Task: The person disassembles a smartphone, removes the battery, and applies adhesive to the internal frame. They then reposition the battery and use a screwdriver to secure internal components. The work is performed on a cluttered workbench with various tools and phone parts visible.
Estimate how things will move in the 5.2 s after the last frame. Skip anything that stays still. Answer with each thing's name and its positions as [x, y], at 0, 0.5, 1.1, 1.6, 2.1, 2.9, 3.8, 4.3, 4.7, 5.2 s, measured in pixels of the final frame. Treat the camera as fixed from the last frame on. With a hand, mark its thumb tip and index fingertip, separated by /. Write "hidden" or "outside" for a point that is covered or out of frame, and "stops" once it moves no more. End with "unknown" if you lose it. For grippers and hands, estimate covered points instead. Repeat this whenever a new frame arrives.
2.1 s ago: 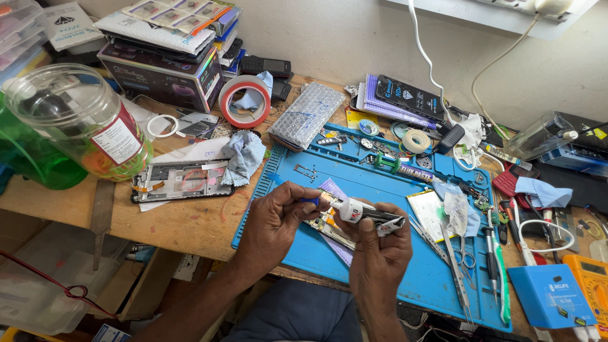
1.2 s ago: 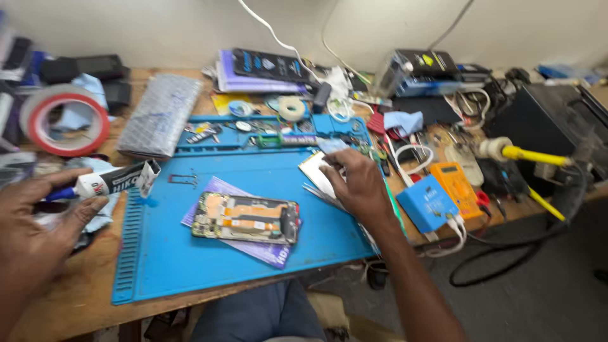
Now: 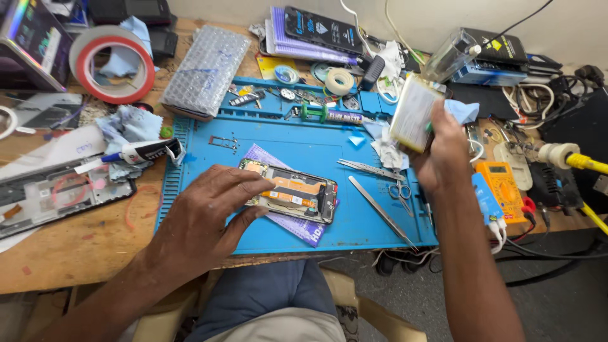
silver phone battery: [416, 114] [330, 165] [299, 161] [295, 169] [293, 171] [296, 178] [293, 190] [282, 193] [287, 187] [283, 200]
left hand: [266, 209]/[274, 178] [266, 175]/[268, 139] [249, 219]/[250, 188] [250, 214]/[245, 173] [251, 214]/[244, 174] [248, 215]/[241, 174] [250, 215]/[240, 174] [248, 216]/[243, 175] [255, 235]/[262, 190] [256, 240]/[265, 195]
right hand: [444, 96]/[419, 94] [343, 153]/[333, 128] [312, 151]/[301, 141] [302, 158]/[290, 152] [303, 160]/[292, 152] [301, 165]/[289, 159] [297, 178]/[292, 166] [299, 201]/[285, 182] [283, 259]/[283, 199] [289, 181]/[271, 170]

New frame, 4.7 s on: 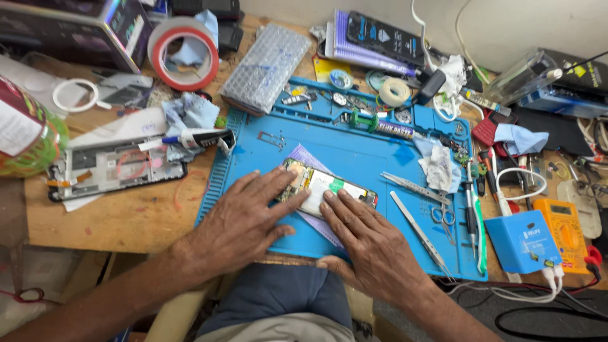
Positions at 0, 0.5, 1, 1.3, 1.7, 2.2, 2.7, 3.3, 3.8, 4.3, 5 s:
silver phone battery: [330, 195] [323, 206] [322, 210] [322, 209] [322, 212] [326, 205] [340, 200] [341, 206] stops
opened smartphone body: [326, 193] [326, 193] [326, 193] [326, 193] [326, 193] [319, 201] [331, 197] [342, 196] [332, 204] stops
purple flat packet: [320, 197] [320, 197] [320, 197] [320, 197] [320, 197] [318, 195] [327, 200] [335, 194] [327, 204] stops
bubble wrap pouch: [266, 67] [266, 67] [266, 67] [266, 67] [266, 67] [266, 67] [266, 67] [266, 67] [266, 67] [266, 67] [290, 45]
left hand: [291, 235]/[305, 194] [292, 241]/[307, 198] [293, 241]/[305, 198] [292, 240]/[304, 199] [291, 240]/[304, 197] [289, 235]/[305, 185] [293, 209]/[321, 155] [326, 239]/[349, 186] [314, 223]/[347, 184] [318, 230]/[338, 194] [288, 83]/[268, 22]
right hand: [315, 265]/[324, 205] [331, 189]/[316, 175] [324, 196]/[308, 179] [326, 189]/[309, 173] [326, 198]/[306, 182] [337, 246]/[351, 195] [347, 235]/[362, 182] [339, 253]/[364, 187] [342, 255]/[370, 201] [341, 225]/[345, 197] [350, 238]/[372, 215]

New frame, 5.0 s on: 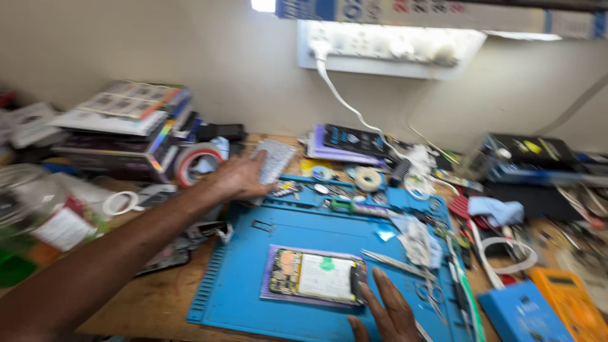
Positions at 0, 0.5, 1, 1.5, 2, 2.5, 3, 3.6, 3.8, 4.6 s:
bubble wrap pouch: [269, 164] [248, 138] [199, 156] [172, 188] stops
thin black phone frame: hidden [256, 180] [256, 180] [260, 181] [265, 171] [284, 183] [307, 186] [331, 186] [335, 236] [317, 266]
black motherboard cover plate: hidden [257, 179] [257, 179] [265, 180] [274, 182] [284, 184] [308, 179] [251, 177] [250, 181] [241, 199]
left hand: [275, 188]/[259, 151] [248, 167]/[237, 125] [217, 179]/[200, 151] [260, 185]/[273, 165] [274, 156]/[274, 155] [288, 164]/[289, 163] [295, 174]/[298, 169] [241, 169]/[245, 160] [257, 196]/[259, 177] [270, 275]/[277, 272]
right hand: [350, 317]/[362, 288] [353, 316]/[365, 287] [355, 315]/[366, 285] [360, 310]/[370, 283] [357, 304]/[364, 271] [295, 202]/[307, 179] [317, 194]/[321, 180] [353, 205]/[357, 193] [358, 225]/[360, 219] [352, 266]/[346, 251]

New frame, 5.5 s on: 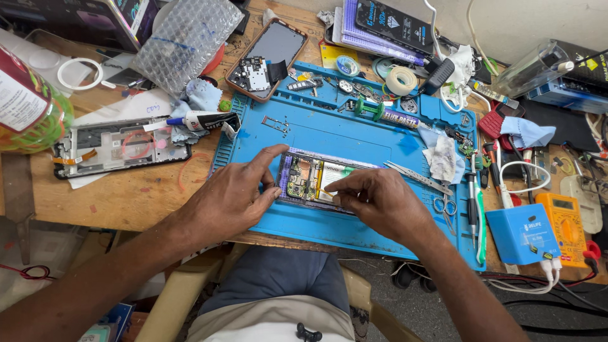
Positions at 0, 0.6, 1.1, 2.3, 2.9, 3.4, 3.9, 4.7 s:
left hand: [276, 193]/[285, 145] [292, 214]/[309, 161] [288, 220]/[307, 176] [285, 215]/[306, 175] [286, 213]/[308, 187] [288, 213]/[308, 191] [286, 211]/[309, 188] [287, 212]/[307, 194]
right hand: [338, 201]/[326, 189] [343, 200]/[329, 192] [339, 195]/[330, 188] [322, 193]/[333, 191] [329, 194]/[337, 193] [326, 193]/[335, 190] [326, 194]/[337, 192] [327, 194]/[345, 193]

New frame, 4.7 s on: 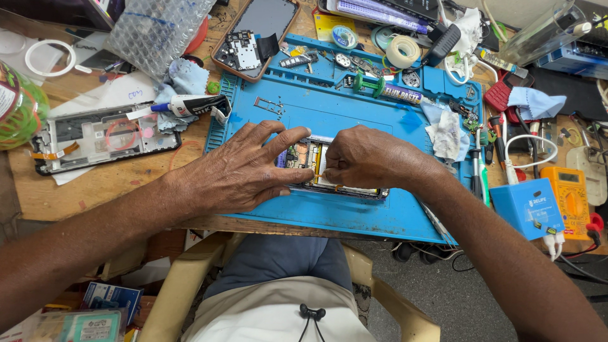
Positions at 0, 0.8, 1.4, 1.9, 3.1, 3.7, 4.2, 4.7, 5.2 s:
thin black phone frame: [335, 168] [335, 168] [335, 168] [334, 171] [345, 182] [345, 182] [345, 182] [345, 173] [342, 170]
black motherboard cover plate: [243, 51] [243, 51] [243, 51] [243, 51] outside [335, 148] [356, 141] [334, 121] [313, 158]
left hand: [287, 198]/[308, 178] [286, 197]/[306, 176] [286, 197]/[305, 179] [287, 196]/[308, 147] [257, 18]/[262, 3] [297, 148]/[320, 121] [286, 197]/[310, 113] [285, 191]/[310, 127] [285, 191]/[304, 127]
right hand: [329, 177]/[347, 176] [329, 177]/[350, 176] [328, 177]/[345, 177] [345, 177]/[345, 147] [391, 203]/[407, 156] [355, 161]/[353, 137] [371, 130]/[364, 110] [336, 106]/[327, 97] [320, 134]/[313, 131]

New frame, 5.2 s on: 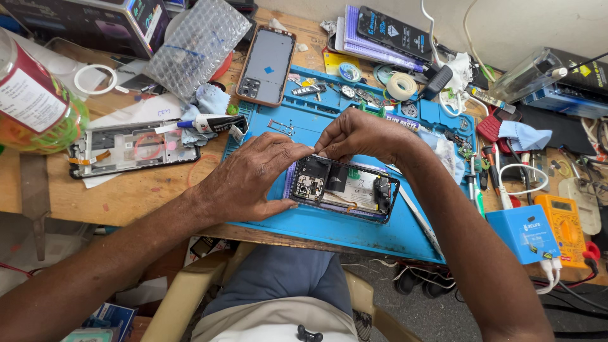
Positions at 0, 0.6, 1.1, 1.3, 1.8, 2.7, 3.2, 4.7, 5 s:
thin black phone frame: [345, 188] [337, 188] [337, 188] [337, 188] [339, 184] [342, 182] [341, 178] [351, 174] [351, 173]
black motherboard cover plate: [317, 179] [311, 183] [310, 182] [310, 182] [317, 180] [317, 180] [317, 180] [308, 180] [306, 182]
left hand: [291, 208]/[311, 148] [291, 208]/[306, 149] [288, 210]/[301, 161] [288, 209]/[303, 162] [291, 199]/[296, 151] [295, 195]/[302, 168] [295, 192]/[306, 168] [292, 198]/[304, 173] [291, 194]/[302, 170]
right hand: [324, 157]/[317, 154] [329, 190]/[320, 175] [322, 204]/[316, 178] [319, 202]/[314, 179] [328, 214]/[323, 156] [333, 214]/[331, 152] [330, 212]/[333, 149] [319, 212]/[311, 192] [316, 207]/[312, 188]

